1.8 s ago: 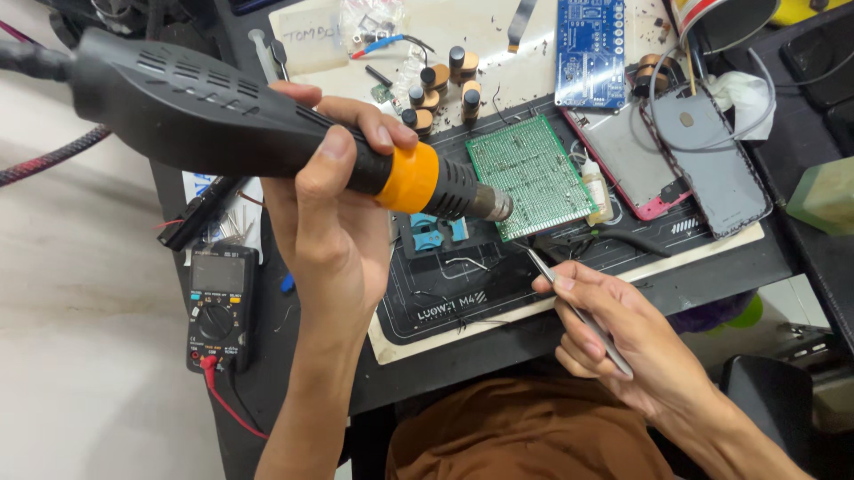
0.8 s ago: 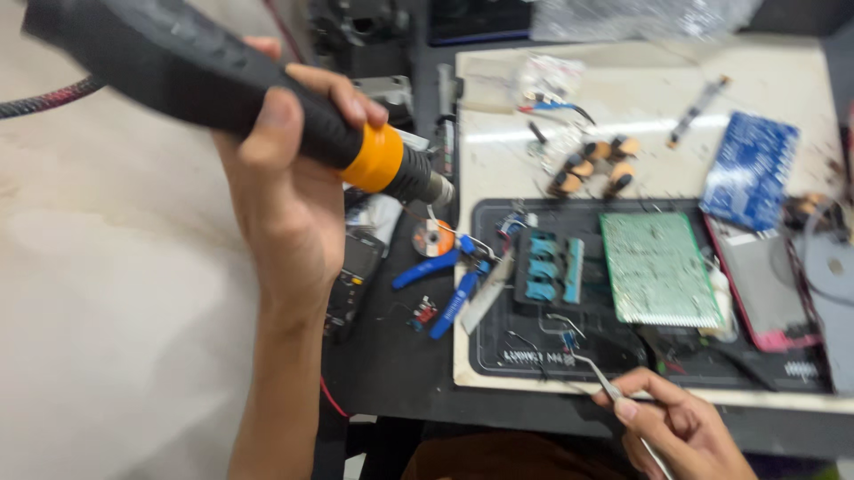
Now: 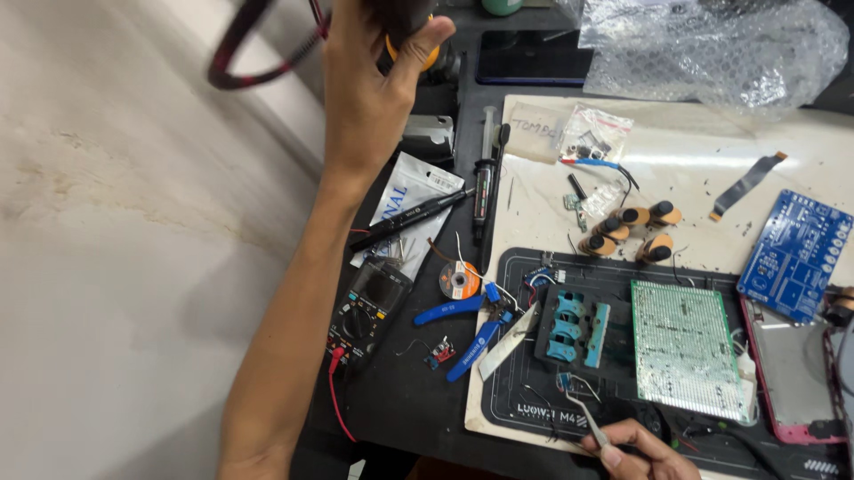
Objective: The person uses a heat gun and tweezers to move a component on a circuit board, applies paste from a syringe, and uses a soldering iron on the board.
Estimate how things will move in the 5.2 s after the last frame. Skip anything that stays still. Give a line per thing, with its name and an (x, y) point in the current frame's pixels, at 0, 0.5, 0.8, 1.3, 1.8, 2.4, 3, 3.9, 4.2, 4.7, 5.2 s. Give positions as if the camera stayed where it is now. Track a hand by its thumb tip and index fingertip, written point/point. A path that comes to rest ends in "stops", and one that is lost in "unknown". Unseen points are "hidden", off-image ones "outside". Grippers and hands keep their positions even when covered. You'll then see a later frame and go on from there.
black and orange heat gun: (404, 19) hidden hidden hidden hidden hidden hidden (414, 48) stops
curved metal tweezers: (599, 437) outside (633, 461) (612, 447) (571, 412) (595, 416) (661, 431) (802, 464) (801, 450) (815, 427) hidden
small blue circuit module: (564, 383) (584, 397) (598, 402) (547, 387) (521, 371) (529, 363) stops
green perfboard with modules: (687, 347) (687, 347) (687, 347) (687, 347) (687, 347) (687, 347) (687, 347) (687, 347) (694, 339) (698, 321) (718, 299)
right hand: (604, 449)/(598, 446) (631, 469)/(613, 461) outside/(646, 454) (631, 472)/(609, 418) (594, 442)/(581, 393) (601, 434)/(612, 429) outside (759, 438)/(765, 405) (749, 431)/(770, 402) (761, 383)/(781, 368) (789, 328)/(808, 321)

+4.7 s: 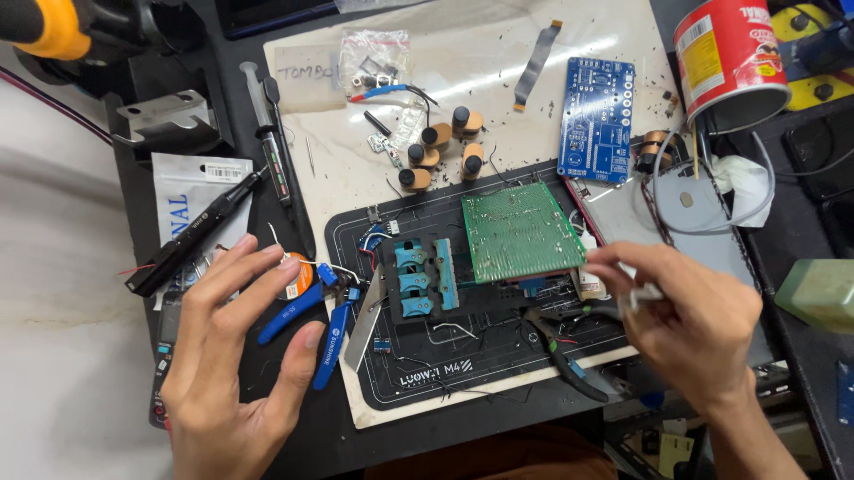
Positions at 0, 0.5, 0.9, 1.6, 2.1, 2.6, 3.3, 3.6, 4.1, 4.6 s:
curved metal tweezers: (640, 295) hidden hidden (654, 294) (645, 306) (640, 314) (642, 303) (639, 335) (629, 388) (583, 387)
green perfboard with modules: (523, 233) (521, 212) (519, 214) (523, 236) (523, 240) stops
left hand: (317, 318)/(285, 264) (308, 320)/(272, 267) (309, 320)/(272, 268) (310, 322)/(276, 267) (313, 323)/(278, 269) (314, 324)/(280, 269) (329, 323)/(298, 268) (336, 326)/(312, 270) (353, 326)/(334, 268) (348, 333)/(325, 274)
right hand: (593, 270)/(604, 250) (590, 215)/(605, 201) (594, 219)/(608, 205) (595, 273)/(607, 252) (589, 285)/(600, 263) (587, 293)/(597, 274) (644, 313)/(626, 294) (649, 336)/(632, 315) (615, 386)/(652, 381) (569, 392)/(600, 392)

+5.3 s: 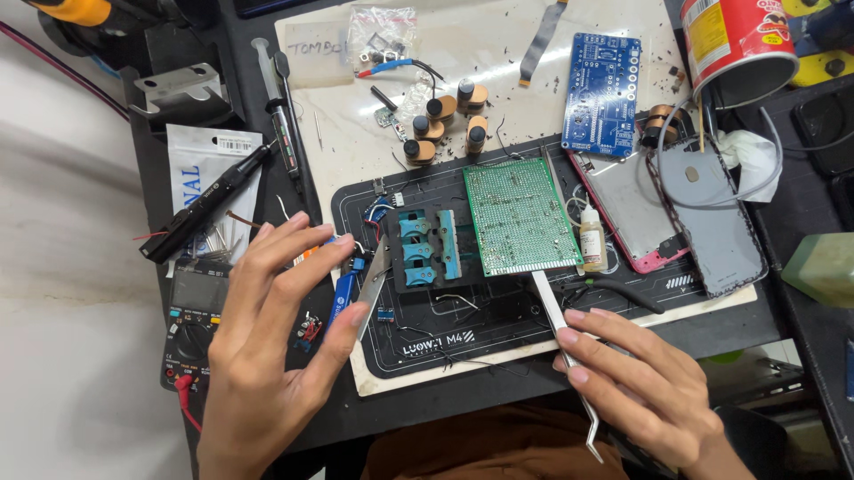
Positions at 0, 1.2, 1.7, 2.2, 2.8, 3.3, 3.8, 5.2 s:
curved metal tweezers: (567, 357) (554, 333) (545, 327) (469, 265) (416, 212) (390, 273) (391, 268) (383, 292)
green perfboard with modules: (522, 216) (522, 216) (518, 211) (488, 198) (466, 193) (464, 206) (471, 205) (486, 231)
left hand: (359, 305)/(338, 245) (417, 325)/(404, 261) (546, 377)/(556, 337) (467, 297)/(454, 271) (419, 226)/(391, 207) (395, 287)/(364, 267) (392, 283)/(363, 263) (360, 311)/(356, 295)
right hand: (555, 364)/(575, 354) (555, 320)/(579, 304) (582, 264)/(587, 247) (550, 232)/(552, 216) (531, 217)/(531, 196) (528, 237)/(531, 214) (530, 236)/(531, 216) (529, 302)/(540, 224)

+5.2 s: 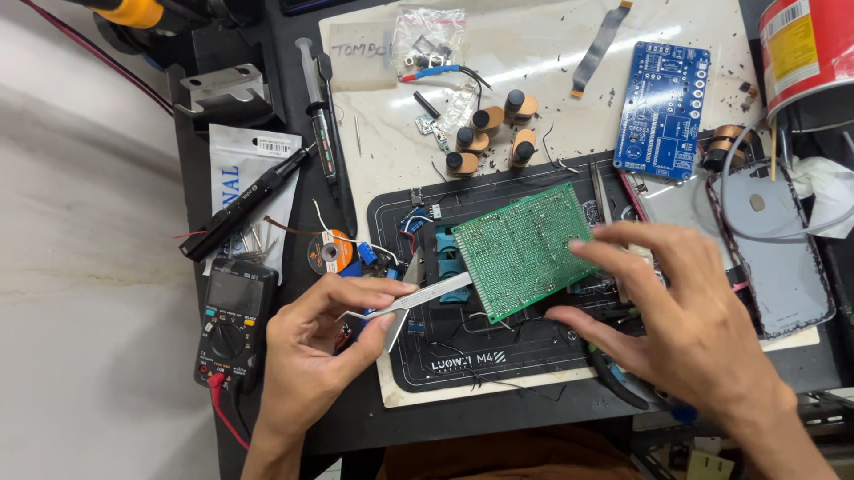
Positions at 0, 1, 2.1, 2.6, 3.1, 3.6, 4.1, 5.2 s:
curved metal tweezers: (411, 300) (435, 292) (601, 410) (602, 422) (598, 431) (606, 436) (508, 348) (461, 246)
green perfboard with modules: (526, 251) (562, 280) (633, 283) (631, 293) (653, 307) (670, 317) (600, 280) (586, 249)
left hand: (387, 320)/(385, 303) (424, 309)/(421, 284) (584, 436)/(601, 432) (585, 445)/(595, 438) (581, 451)/(590, 445) (563, 440)/(585, 443) (483, 370)/(497, 351) (461, 260)/(460, 237)
right hand: (561, 322)/(580, 244) (574, 341)/(570, 226) (584, 309)/(685, 262) (571, 280)/(697, 291) (590, 269)/(736, 303) (598, 258)/(766, 320) (605, 306)/(640, 245) (594, 303)/(581, 188)

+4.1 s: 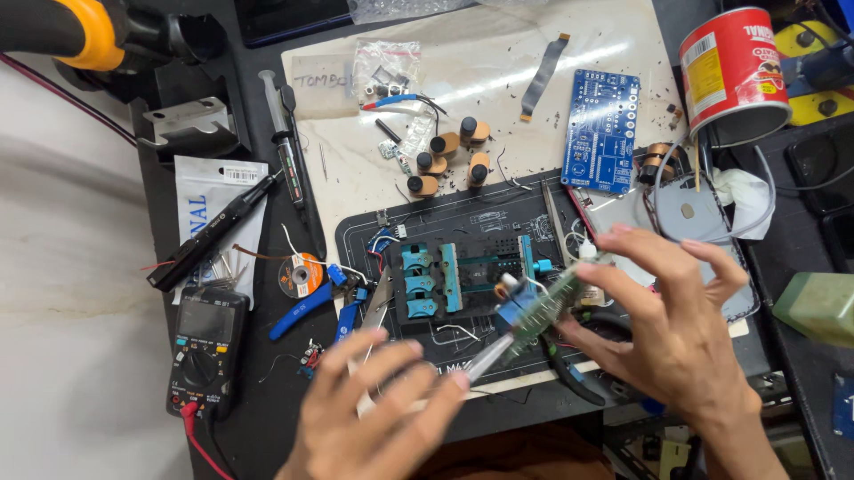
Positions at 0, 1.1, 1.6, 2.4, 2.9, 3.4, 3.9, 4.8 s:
curved metal tweezers: (474, 369) (426, 272) (429, 269) (430, 281) (429, 289) (426, 312) (433, 322) (425, 370)
green perfboard with modules: (554, 301) (545, 266) (546, 256) (548, 271) (549, 272) (571, 310) (573, 318) (574, 340)
left hand: (449, 393)/(460, 375) (426, 287)/(424, 264) (424, 280)/(422, 260) (425, 295)/(423, 274) (427, 303)/(425, 281) (432, 324)/(426, 297) (431, 338)/(427, 305) (446, 388)/(434, 351)
right hand: (566, 321)/(588, 266) (553, 320)/(537, 211) (552, 299)/(539, 205) (559, 326)/(544, 225) (557, 343)/(553, 220) (585, 333)/(547, 255) (591, 369)/(558, 255) (613, 382)/(557, 265)

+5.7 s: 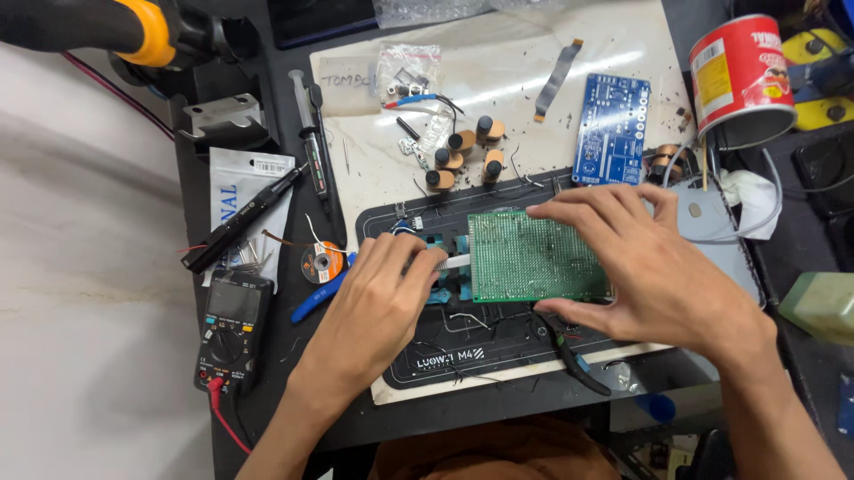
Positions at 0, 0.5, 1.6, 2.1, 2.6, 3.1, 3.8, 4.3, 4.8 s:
soldering iron with green grip: hidden hidden hidden hidden outside hidden outside (833, 65) outside
yellow-green plastic bottle: (821, 307) (821, 307) (821, 307) (821, 307) (821, 307) (821, 307) (821, 307) outside outside
left hand: (431, 282)/(438, 256) (426, 288)/(439, 256) (457, 272)/(454, 236) (437, 245)/(437, 220) (453, 204)/(455, 183) (424, 141)/(410, 119) (242, 225)/(224, 232) outside (812, 421)/outside
right hand: (543, 315)/(542, 213) (552, 316)/(563, 200) unknown

